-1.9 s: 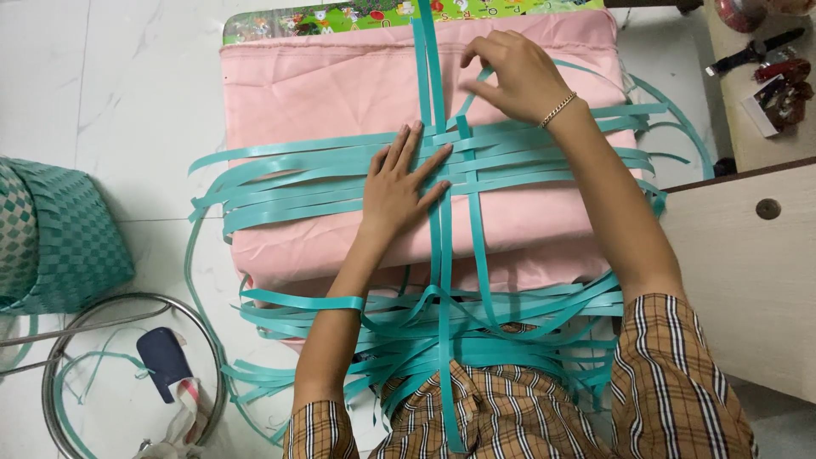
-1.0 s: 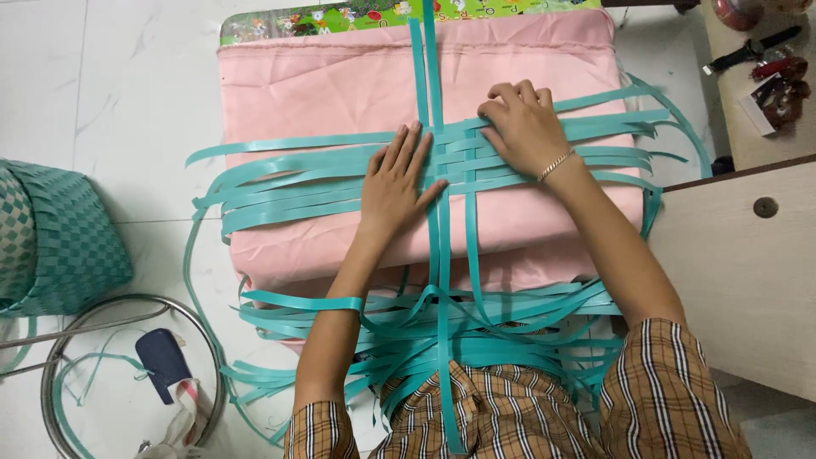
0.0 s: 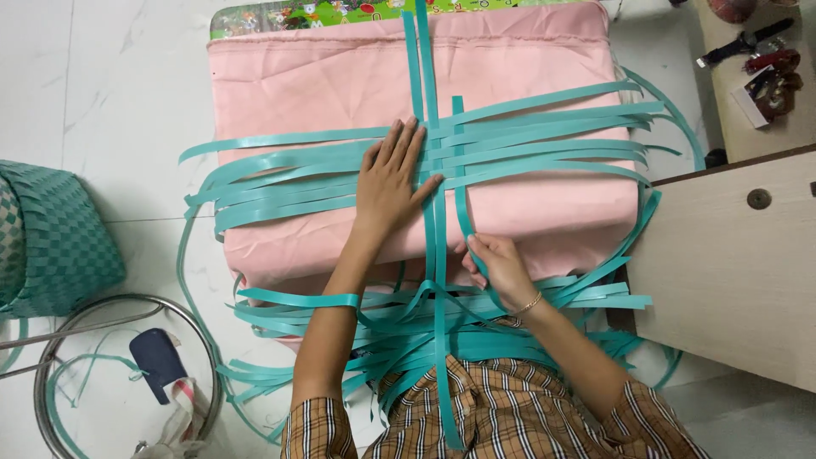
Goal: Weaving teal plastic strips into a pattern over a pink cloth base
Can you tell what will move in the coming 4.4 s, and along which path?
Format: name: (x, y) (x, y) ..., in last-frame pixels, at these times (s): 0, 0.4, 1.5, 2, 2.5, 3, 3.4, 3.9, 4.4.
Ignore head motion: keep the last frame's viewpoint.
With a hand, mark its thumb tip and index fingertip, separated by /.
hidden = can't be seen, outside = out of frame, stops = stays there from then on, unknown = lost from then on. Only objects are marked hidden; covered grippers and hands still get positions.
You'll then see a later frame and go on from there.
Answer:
left hand: (444, 176)/(424, 127) (444, 176)/(423, 127) (442, 176)/(432, 129) (441, 175)/(439, 134) (443, 173)/(446, 140) stops
right hand: (474, 235)/(463, 248) (467, 199)/(456, 210) (462, 231)/(454, 240) (455, 204)/(446, 211) (460, 191)/(471, 199) (455, 174)/(455, 153) (452, 172)/(445, 154) (465, 180)/(456, 157) (462, 338)/(449, 320)

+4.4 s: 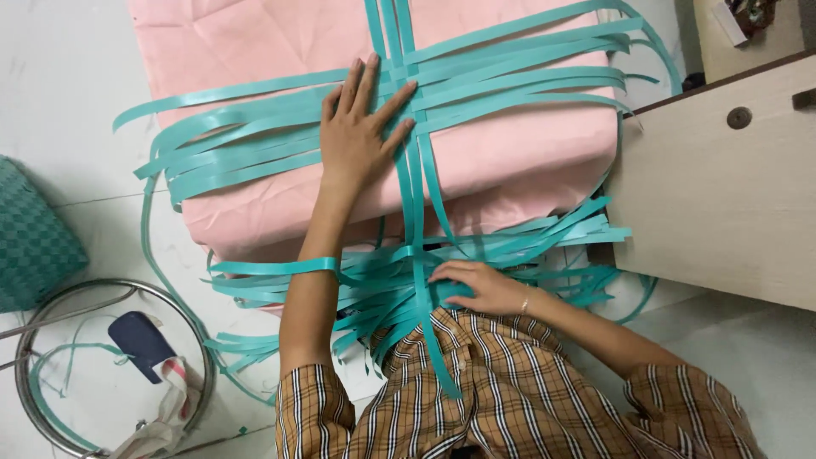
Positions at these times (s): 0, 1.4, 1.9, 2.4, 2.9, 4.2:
teal plastic strip: hidden (683, 200) (659, 179) (496, 174) (533, 170) (527, 202)
right hand: (450, 295)/(435, 278) (787, 107)/(793, 102) (657, 144)/(649, 115) (486, 150)/(475, 146) (524, 91)/(506, 92) (461, 97)/(466, 109)

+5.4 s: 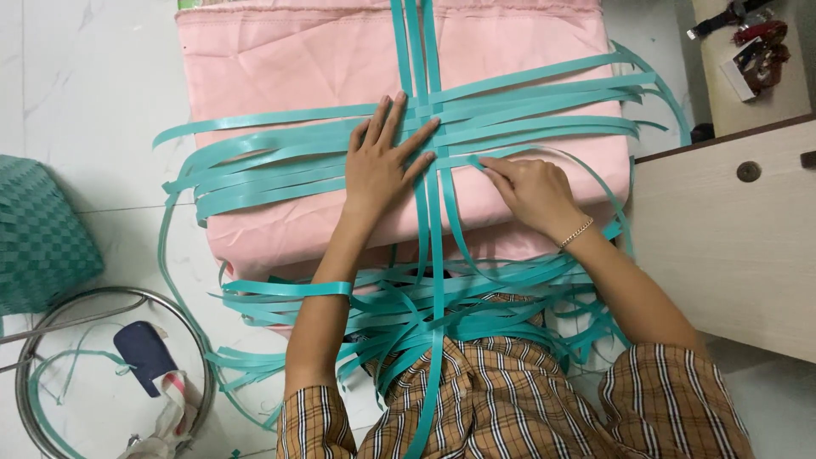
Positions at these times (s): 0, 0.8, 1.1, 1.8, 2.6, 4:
teal plastic strip: (556, 236) (529, 236) (528, 236) (529, 235) (535, 225) (544, 224)
right hand: (490, 173)/(484, 165) (471, 171)/(479, 157) (469, 174)/(474, 159) (469, 166)/(477, 154) (484, 174)/(468, 145) (488, 156)/(468, 135)

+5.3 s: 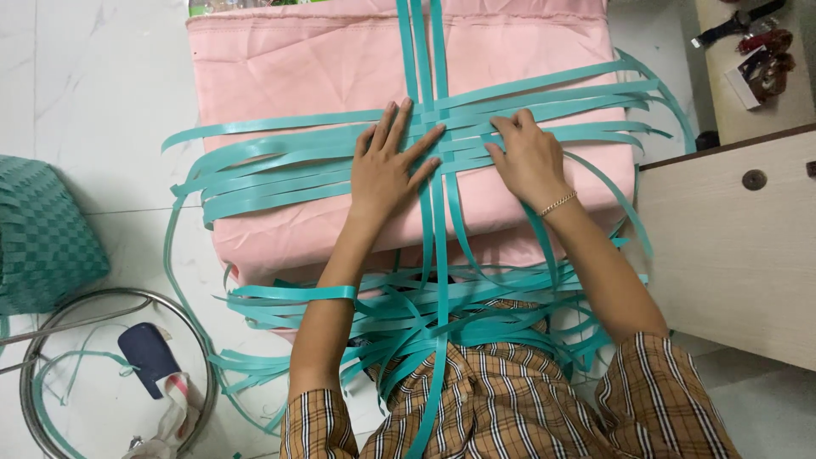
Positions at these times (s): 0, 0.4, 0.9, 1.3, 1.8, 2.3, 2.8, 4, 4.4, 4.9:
teal plastic strip: (538, 227) (534, 222) (533, 214) (529, 209) (525, 200) (482, 172) (500, 172) (509, 166) (505, 175) (507, 188)
right hand: (491, 149)/(495, 122) (490, 148)/(495, 122) (493, 120)/(498, 117) (482, 126)/(490, 128) (487, 79)/(486, 85) outside/(500, 13) (474, 7)/outside (519, 27)/(498, 13) (515, 49)/(511, 35) (512, 47)/(498, 65)

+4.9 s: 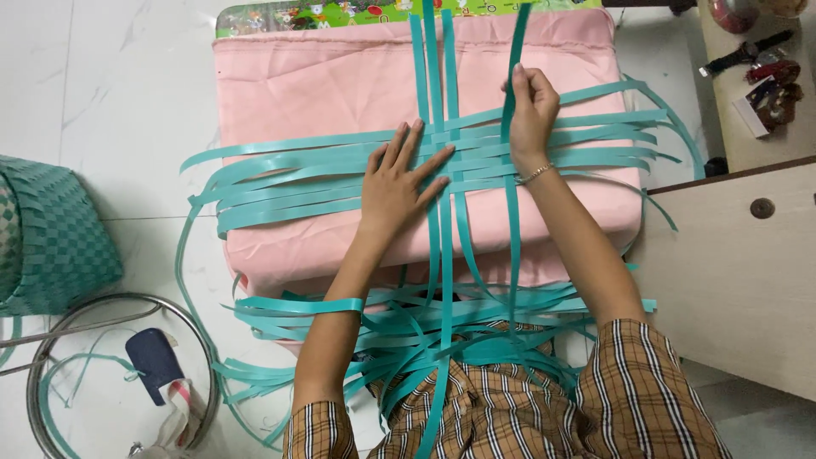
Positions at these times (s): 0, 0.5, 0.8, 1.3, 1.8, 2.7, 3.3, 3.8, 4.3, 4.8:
teal plastic strip: (513, 204) (567, 228) (572, 234) (569, 237) (522, 239) (592, 248) (578, 248) (565, 239) (567, 233) (489, 228)
right hand: (519, 69)/(505, 85) (527, 137)/(527, 147) (520, 140)/(524, 153) (515, 146)/(520, 151) (513, 150)/(532, 159) (513, 142)/(519, 155) (509, 140)/(505, 144) (499, 120)/(513, 121) (558, 249)/(573, 253) (480, 197)/(468, 208)

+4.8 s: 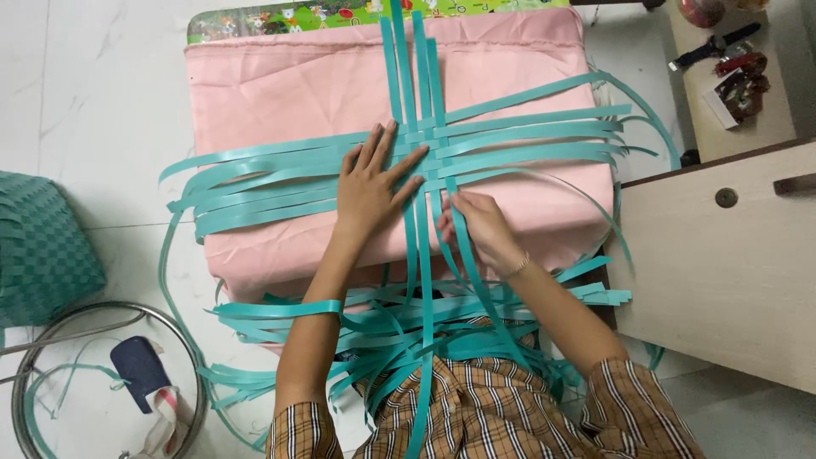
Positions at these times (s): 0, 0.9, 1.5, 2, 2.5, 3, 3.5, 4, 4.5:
teal plastic strip: (459, 223) (450, 214) (458, 219) (485, 216) stops
teal plastic strip: hidden hidden hidden hidden hidden (468, 328) (675, 265) (663, 237) (650, 209)
right hand: (456, 194)/(445, 205) (442, 215)/(439, 226) (455, 214)/(466, 224) (479, 353)/(459, 340) (467, 356)/(461, 334) (479, 337)/(470, 323) (721, 152)/(714, 160) (786, 108)/(770, 94) (636, 177)/(616, 163)

